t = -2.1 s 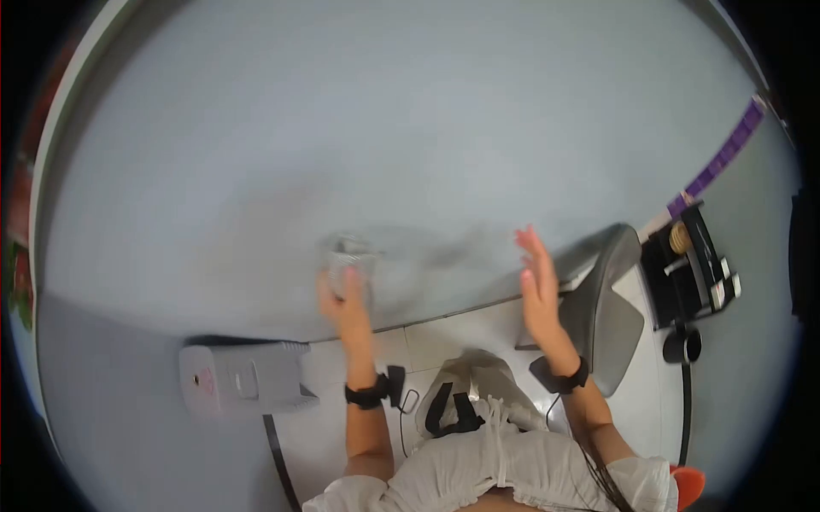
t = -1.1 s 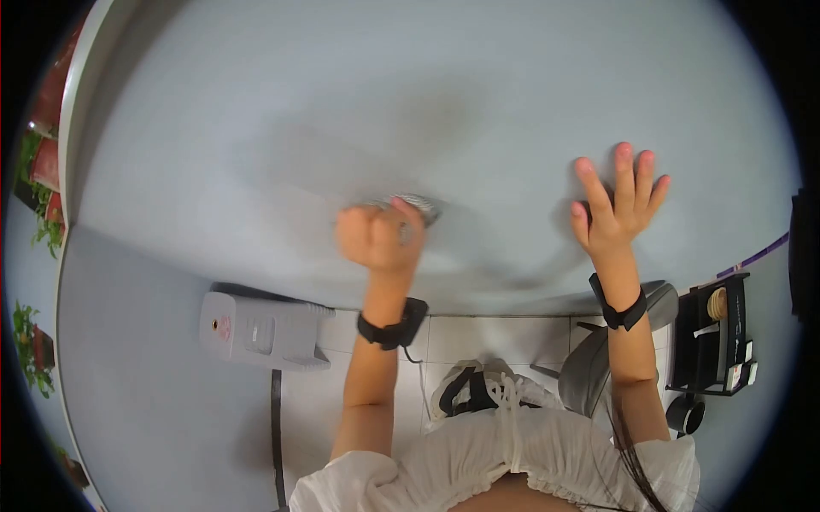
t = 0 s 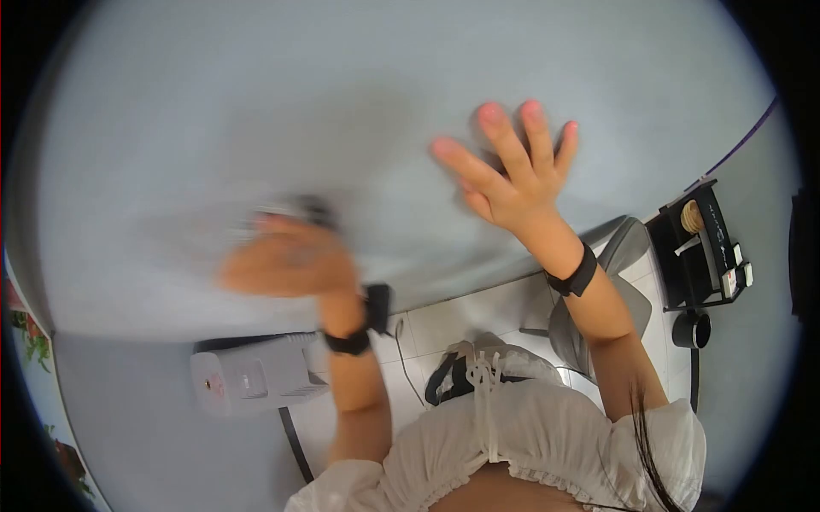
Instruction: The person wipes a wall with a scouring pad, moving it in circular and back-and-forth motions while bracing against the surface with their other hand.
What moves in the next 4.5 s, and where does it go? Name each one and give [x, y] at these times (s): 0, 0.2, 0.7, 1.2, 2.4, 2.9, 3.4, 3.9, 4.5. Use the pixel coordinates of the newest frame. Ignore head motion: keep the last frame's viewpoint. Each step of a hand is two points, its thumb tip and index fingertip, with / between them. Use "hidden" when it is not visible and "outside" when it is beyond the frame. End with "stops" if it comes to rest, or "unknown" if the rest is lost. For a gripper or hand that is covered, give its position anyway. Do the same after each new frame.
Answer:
gray scouring pad: [292, 216] [358, 248] [315, 290] [251, 304] [294, 289] [313, 282] [283, 293] [273, 284] [211, 259]
left hand: [261, 216]/[274, 240] [339, 237]/[342, 247] [309, 295]/[311, 298] [238, 307]/[235, 309] [274, 277]/[275, 286] [294, 283]/[297, 287] [257, 292]/[266, 296] [244, 286]/[255, 290] [173, 265]/[191, 275]
right hand: [468, 168]/[433, 135] [483, 164]/[431, 141] [476, 175]/[457, 130] [485, 170]/[471, 129] [483, 173]/[466, 128] [476, 179]/[456, 134] [474, 181]/[457, 134] [477, 174]/[454, 132] [481, 184]/[452, 135]

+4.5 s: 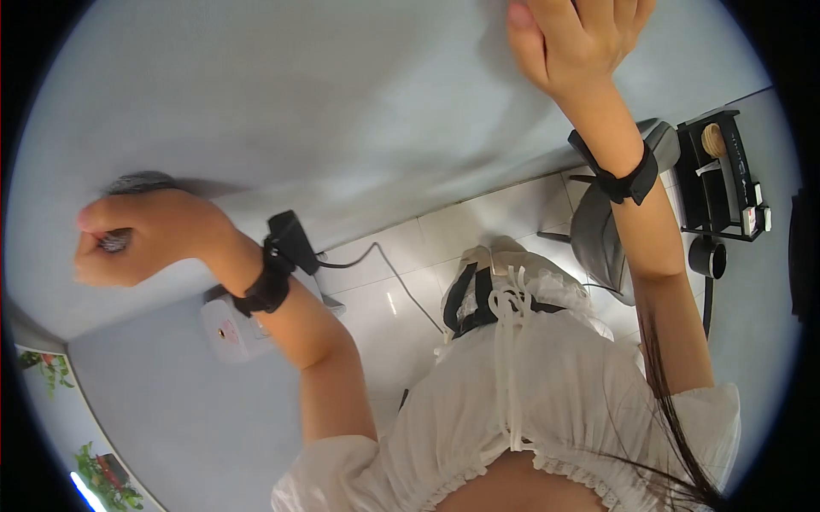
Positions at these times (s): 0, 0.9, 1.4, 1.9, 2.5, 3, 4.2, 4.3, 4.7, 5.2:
gray scouring pad: [133, 192] [193, 178] [197, 151] [323, 150] [377, 141] [471, 124] [504, 93] [488, 70] [478, 67] [477, 62]
left hand: [87, 219]/[115, 222] [150, 189]/[180, 200] [170, 142]/[202, 170] [299, 121]/[317, 154] [393, 124]/[391, 152] [508, 120]/[504, 131] [480, 45]/[496, 97] [460, 26]/[480, 74] [448, 30]/[467, 80] [472, 37]/[471, 92]
right hand: outside [520, 17]/outside [515, 2]/outside outside [669, 3]/outside unknown

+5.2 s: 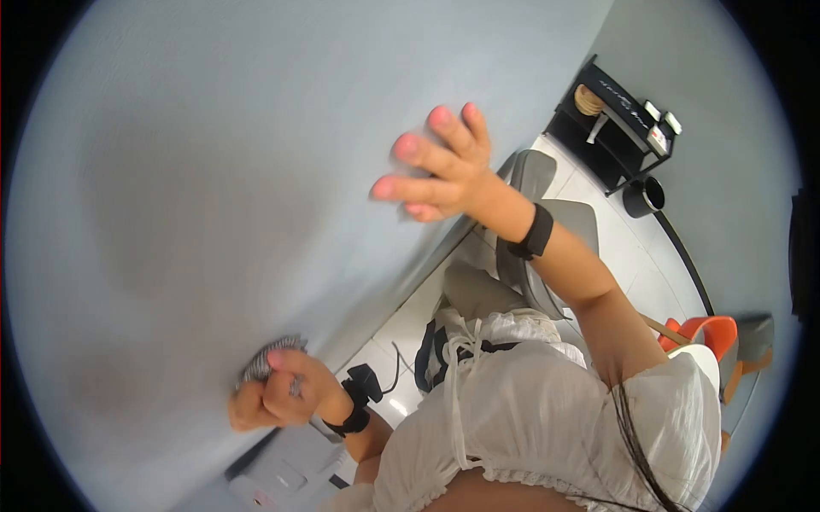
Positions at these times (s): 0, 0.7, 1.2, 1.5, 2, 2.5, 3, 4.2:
gray scouring pad: [273, 357] [283, 388] [279, 404] [314, 404] [332, 407] [311, 412] [297, 413] [434, 285]
left hand: [260, 350]/[281, 373] [259, 391]/[284, 402] [256, 419]/[267, 416] [284, 426]/[298, 423] [294, 434]/[316, 428] [283, 436]/[306, 428] [266, 431]/[293, 431] [421, 330]/[419, 324]
right hand: [420, 203]/[361, 183] [389, 246]/[350, 262] [472, 221]/[466, 198] [654, 75]/[628, 38] [664, 65]/[638, 34] [620, 6]/outside [607, 17]/[602, 4] [618, 19]/[596, 14]

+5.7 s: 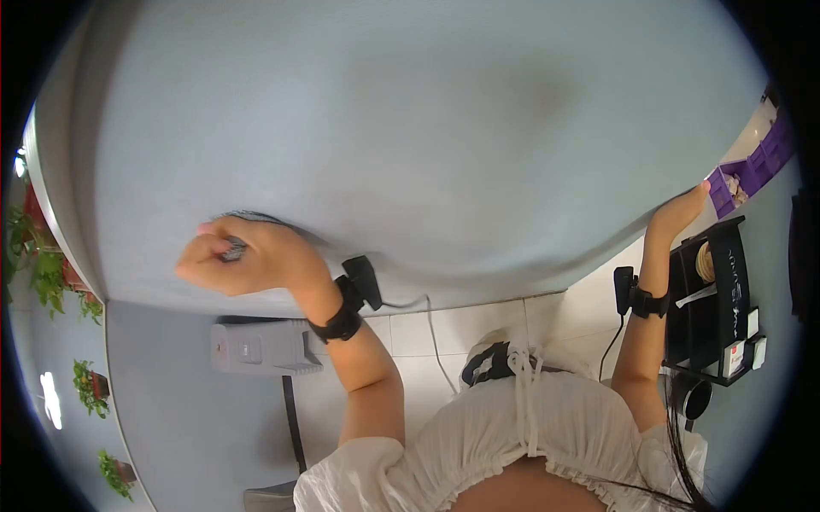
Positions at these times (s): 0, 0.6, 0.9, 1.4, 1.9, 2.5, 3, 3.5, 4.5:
gray scouring pad: [240, 232] [298, 237] [300, 240] [252, 233] [292, 226] [282, 243] [284, 243] [289, 226] [421, 162]
left hand: [221, 228]/[248, 249] [251, 235]/[282, 253] [258, 236]/[289, 256] [216, 231]/[253, 257] [248, 237]/[292, 253] [241, 236]/[285, 249] [250, 243]/[290, 249] [254, 235]/[295, 251] [378, 145]/[408, 187]
right hand: [703, 182]/[680, 173] [702, 181]/[675, 170] [702, 183]/[674, 171] [702, 190]/[680, 163] [706, 192]/[679, 165] [705, 190]/[679, 166] [701, 191]/[678, 168] [700, 191]/[678, 161] [690, 181]/[675, 154]

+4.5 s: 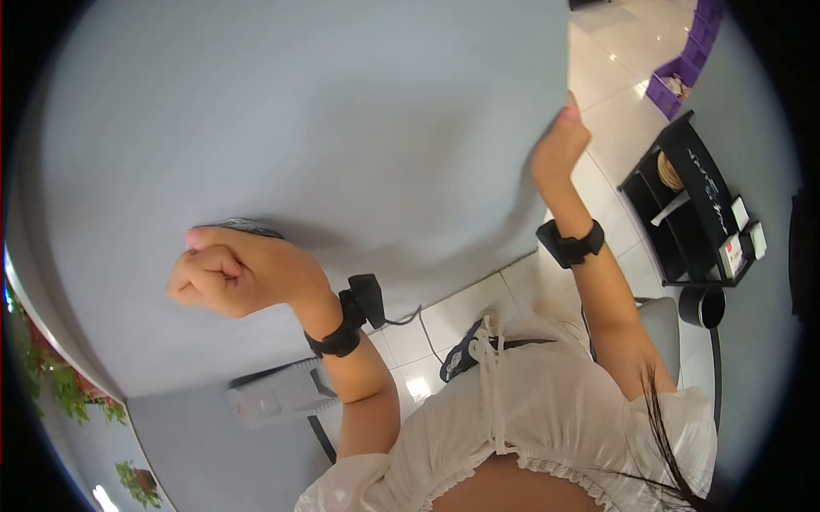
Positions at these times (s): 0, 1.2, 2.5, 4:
gray scouring pad: [241, 230] [455, 172] [430, 182] [333, 145]
left hand: [205, 235]/[236, 255] [480, 142]/[488, 176] [469, 142]/[481, 169] [301, 138]/[323, 176]
right hand: [569, 103]/[548, 80] [523, 116]/[491, 76] [512, 117]/[485, 80] [556, 110]/[528, 88]

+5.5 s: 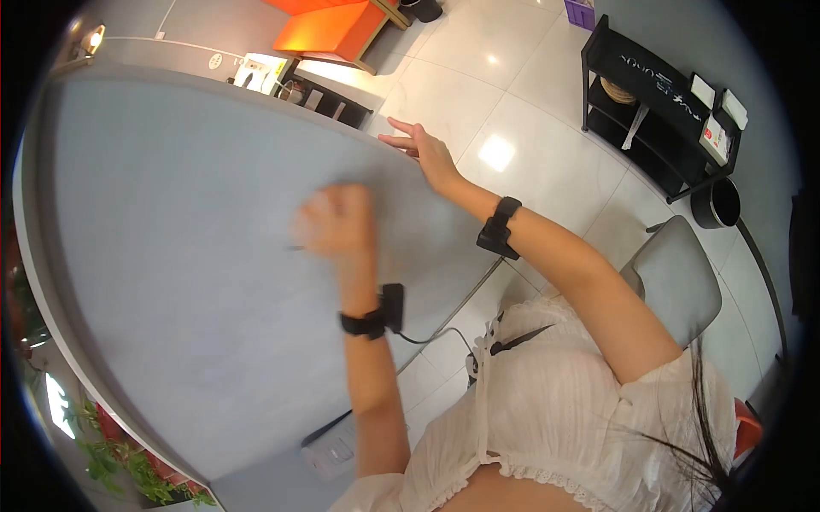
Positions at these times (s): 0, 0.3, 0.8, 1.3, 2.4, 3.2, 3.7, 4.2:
gray scouring pad: [316, 230] [288, 205] [262, 174] [237, 141] [280, 387] [268, 407] [283, 389] [288, 388]
left hand: [343, 192]/[346, 194] [328, 145]/[346, 151] [263, 131]/[288, 130] [214, 146]/[225, 140] [277, 390]/[282, 394] [263, 414]/[269, 417] [275, 394]/[285, 398] [279, 393]/[291, 396]
right hand: [418, 119]/[387, 121] [433, 124]/[404, 119] [431, 128]/[407, 121] [429, 135]/[405, 127] [425, 140]/[417, 134] [444, 150]/[435, 138] stops

